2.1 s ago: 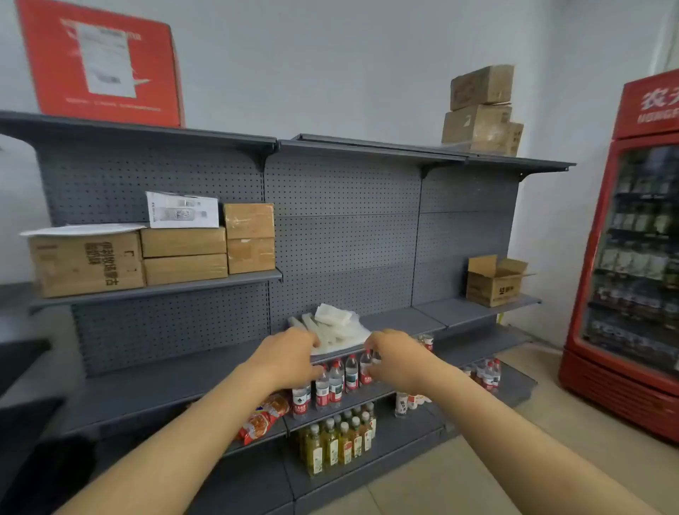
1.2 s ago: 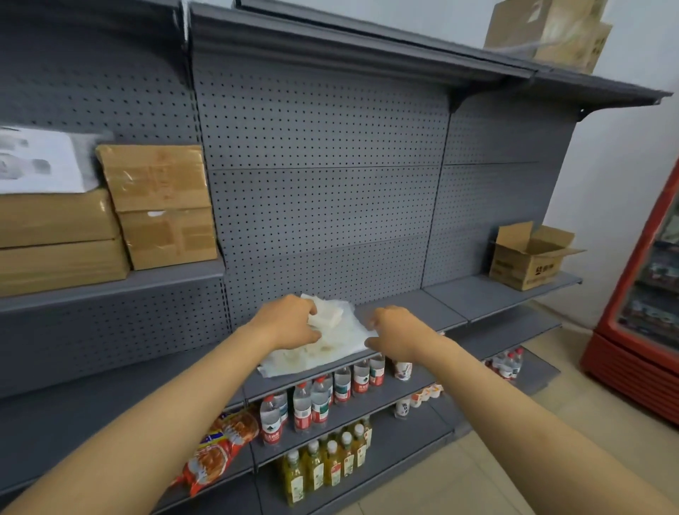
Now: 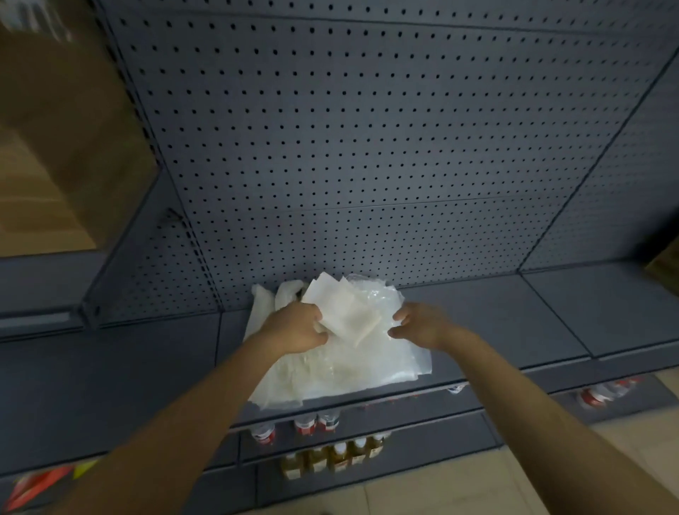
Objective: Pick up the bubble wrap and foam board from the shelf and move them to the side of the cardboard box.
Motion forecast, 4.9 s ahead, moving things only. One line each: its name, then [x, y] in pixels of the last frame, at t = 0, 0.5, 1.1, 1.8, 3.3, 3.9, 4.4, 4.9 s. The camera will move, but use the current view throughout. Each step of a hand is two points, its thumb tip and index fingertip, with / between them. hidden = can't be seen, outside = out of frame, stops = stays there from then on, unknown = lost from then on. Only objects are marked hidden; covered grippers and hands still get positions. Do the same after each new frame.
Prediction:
large folded bubble wrap: [276, 366] [276, 366] [276, 366] [275, 340] [306, 341] [382, 315] [478, 310] [578, 325]
smaller folded bubble wrap: [318, 361] [318, 361] [318, 361] [318, 355] [343, 352] [413, 339] [502, 342] [602, 359]
small folded white foam sheet: [343, 309] [343, 309] [343, 309] [339, 310] [363, 314] [443, 313] [537, 323] [643, 340]
large white packing sheet: [355, 353] [355, 353] [355, 353] [362, 354] [387, 360] [456, 365] [548, 378] [652, 400]
left hand: [328, 335]/[318, 326] [291, 294]/[279, 301] [241, 309]/[238, 337] [261, 303]/[278, 319] [325, 300]/[303, 326] [405, 283]/[373, 294] [505, 289]/[465, 289] [602, 309]/[565, 304]
right hand: [388, 330]/[396, 317] [384, 300]/[404, 302] [399, 297]/[412, 321] [381, 286]/[407, 310] [387, 316]/[407, 319] [472, 327]/[483, 324] [567, 339]/[577, 327] [677, 355]/outside

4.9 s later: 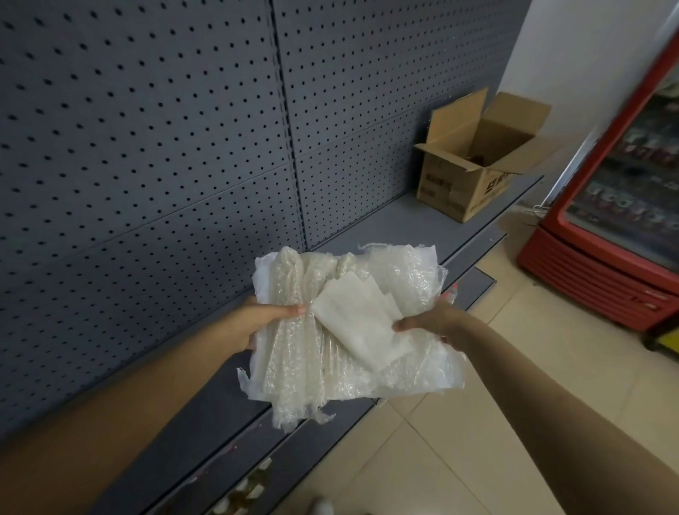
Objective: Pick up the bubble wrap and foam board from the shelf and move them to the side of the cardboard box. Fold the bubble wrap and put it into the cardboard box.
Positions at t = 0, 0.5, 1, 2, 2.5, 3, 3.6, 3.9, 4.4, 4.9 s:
large folded bubble wrap: [295, 336] [328, 290] [358, 257] [379, 241] [377, 251] [377, 252] [377, 252] [376, 252] [364, 249] [386, 190]
smaller folded bubble wrap: [339, 353] [368, 295] [399, 249] [420, 208] [421, 210] [428, 206] stops
small folded white foam sheet: [361, 320] [384, 277] [401, 241] [403, 211] [402, 215] [396, 218] stops
large white packing sheet: [387, 375] [409, 321] [428, 274] [433, 229] [432, 235] [423, 237] stops
left hand: [309, 309]/[296, 304] [343, 263]/[330, 268] [372, 227]/[356, 240] [382, 206]/[373, 227] [376, 216]/[360, 239] [360, 226]/[323, 251] [363, 219]/[347, 226] [363, 243]/[331, 247] [336, 239]/[323, 246] [357, 186]/[350, 187]
right hand: [385, 326]/[415, 298] [408, 278]/[428, 265] [426, 237]/[432, 224] [419, 202]/[420, 193] [418, 203]/[424, 192] [421, 191]/[428, 186] [427, 205]/[424, 192] [427, 202]/[423, 194] [413, 195]/[412, 190] [393, 170]/[379, 179]

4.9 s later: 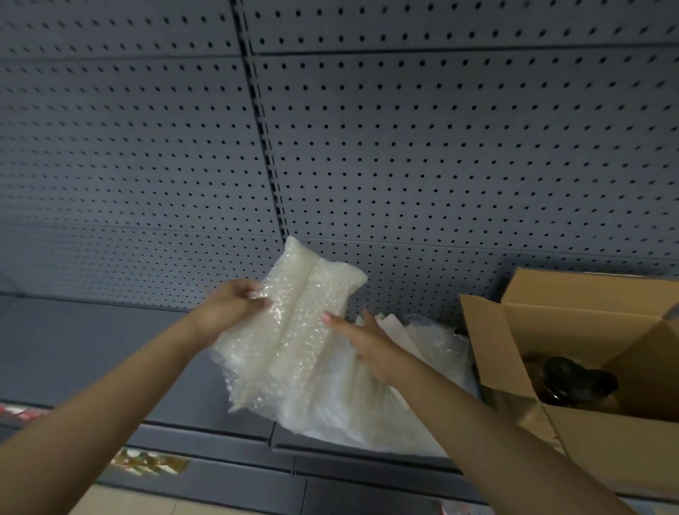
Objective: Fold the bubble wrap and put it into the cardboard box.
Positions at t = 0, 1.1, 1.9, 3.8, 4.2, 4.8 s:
large folded bubble wrap: [286, 327] [446, 242] outside [604, 382] [605, 396] [607, 415]
left hand: [272, 301]/[271, 297] [467, 278]/[464, 250] outside [651, 348]/[623, 330] unknown
right hand: [320, 311]/[361, 307] [483, 246]/[459, 246] outside [631, 371]/[600, 348] [639, 401]/[594, 357] [620, 356]/[605, 365]

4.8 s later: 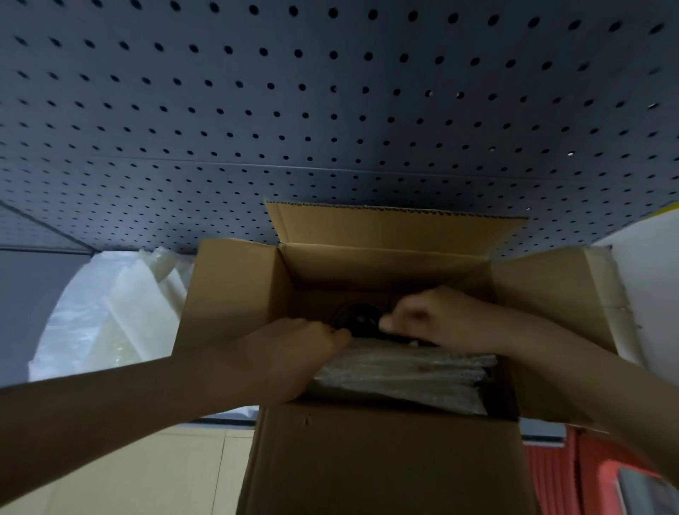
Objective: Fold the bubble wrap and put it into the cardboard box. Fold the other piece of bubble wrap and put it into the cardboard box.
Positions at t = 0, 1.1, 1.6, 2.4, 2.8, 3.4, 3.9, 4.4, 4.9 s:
large folded bubble wrap: [387, 375] [386, 374] [373, 376] [367, 377] [372, 376] [364, 374] stops
left hand: [327, 363]/[351, 334] [336, 365]/[370, 336] [332, 375]/[343, 370] [325, 385]/[323, 371] [352, 370]/[363, 319] [300, 376]/[318, 318] [23, 382]/[41, 313] outside [114, 346]/[103, 315]
right hand: [377, 335]/[380, 332] [398, 334]/[394, 324] [409, 413]/[377, 363] [409, 391]/[395, 383] [412, 369]/[387, 351] [344, 361]/[315, 311] [130, 346]/[128, 295] [13, 357]/[34, 314] [123, 356]/[140, 324]

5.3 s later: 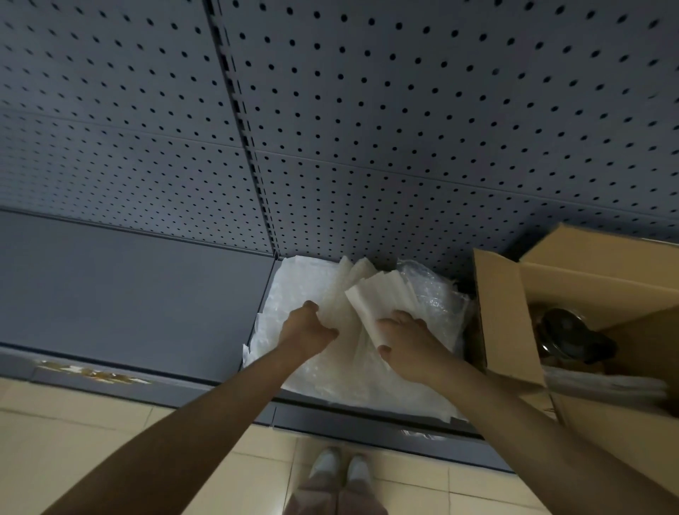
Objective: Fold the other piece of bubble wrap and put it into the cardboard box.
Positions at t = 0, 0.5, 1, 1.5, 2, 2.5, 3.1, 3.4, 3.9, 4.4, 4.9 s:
smaller folded bubble wrap: [339, 324] [280, 292] [339, 234] [429, 270] [565, 267] outside [633, 285] [613, 278] [604, 279] [565, 298] [576, 300]
glass teapot with black lid: [564, 336] [564, 336] [564, 336] [564, 336] [564, 336] [564, 336] [564, 336] [578, 339] [576, 344] [584, 350] [569, 345]
left hand: [337, 330]/[316, 305] [266, 295]/[247, 273] [302, 247]/[299, 202] [372, 258]/[419, 232] [501, 266]/[561, 226] outside [607, 356]/[593, 316] [603, 361]/[587, 325] [598, 358]/[575, 318] [596, 360]/[580, 330] [572, 316]/[591, 278]
right hand: [376, 342]/[377, 315] [366, 343]/[369, 315] [401, 248]/[456, 185] [463, 292]/[463, 199] [591, 314]/[609, 260] outside outside [677, 283]/[661, 255] [659, 289]/[646, 265] [617, 297]/[596, 287] [590, 306]/[584, 310]

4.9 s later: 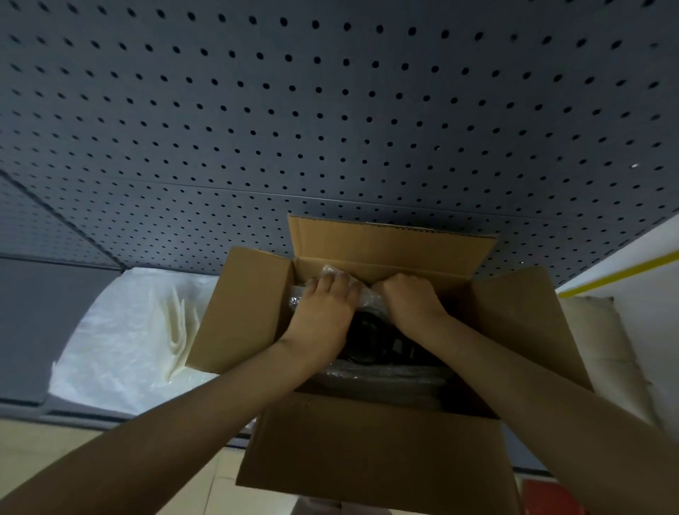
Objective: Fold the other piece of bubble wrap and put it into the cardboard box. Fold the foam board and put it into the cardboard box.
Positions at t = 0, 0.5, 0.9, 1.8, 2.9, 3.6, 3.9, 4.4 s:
smaller folded bubble wrap: [361, 295] [366, 301] [368, 308] [323, 317] stops
small folded white foam sheet: [174, 332] [174, 332] [174, 332] [174, 332] [167, 328] [155, 327] [107, 294] [180, 261]
left hand: [341, 312]/[360, 272] [340, 300]/[351, 295] [345, 306]/[348, 311] [296, 306]/[304, 298] [55, 329]/[74, 302] [55, 324]/[74, 280] [40, 283]/[58, 244] [104, 258]/[124, 221]
right hand: [379, 300]/[378, 305] [398, 300]/[390, 310] [391, 307]/[388, 314] [337, 319]/[342, 305] [143, 344]/[193, 312] [128, 350]/[172, 329] [47, 322]/[112, 298] [114, 290]/[158, 260]

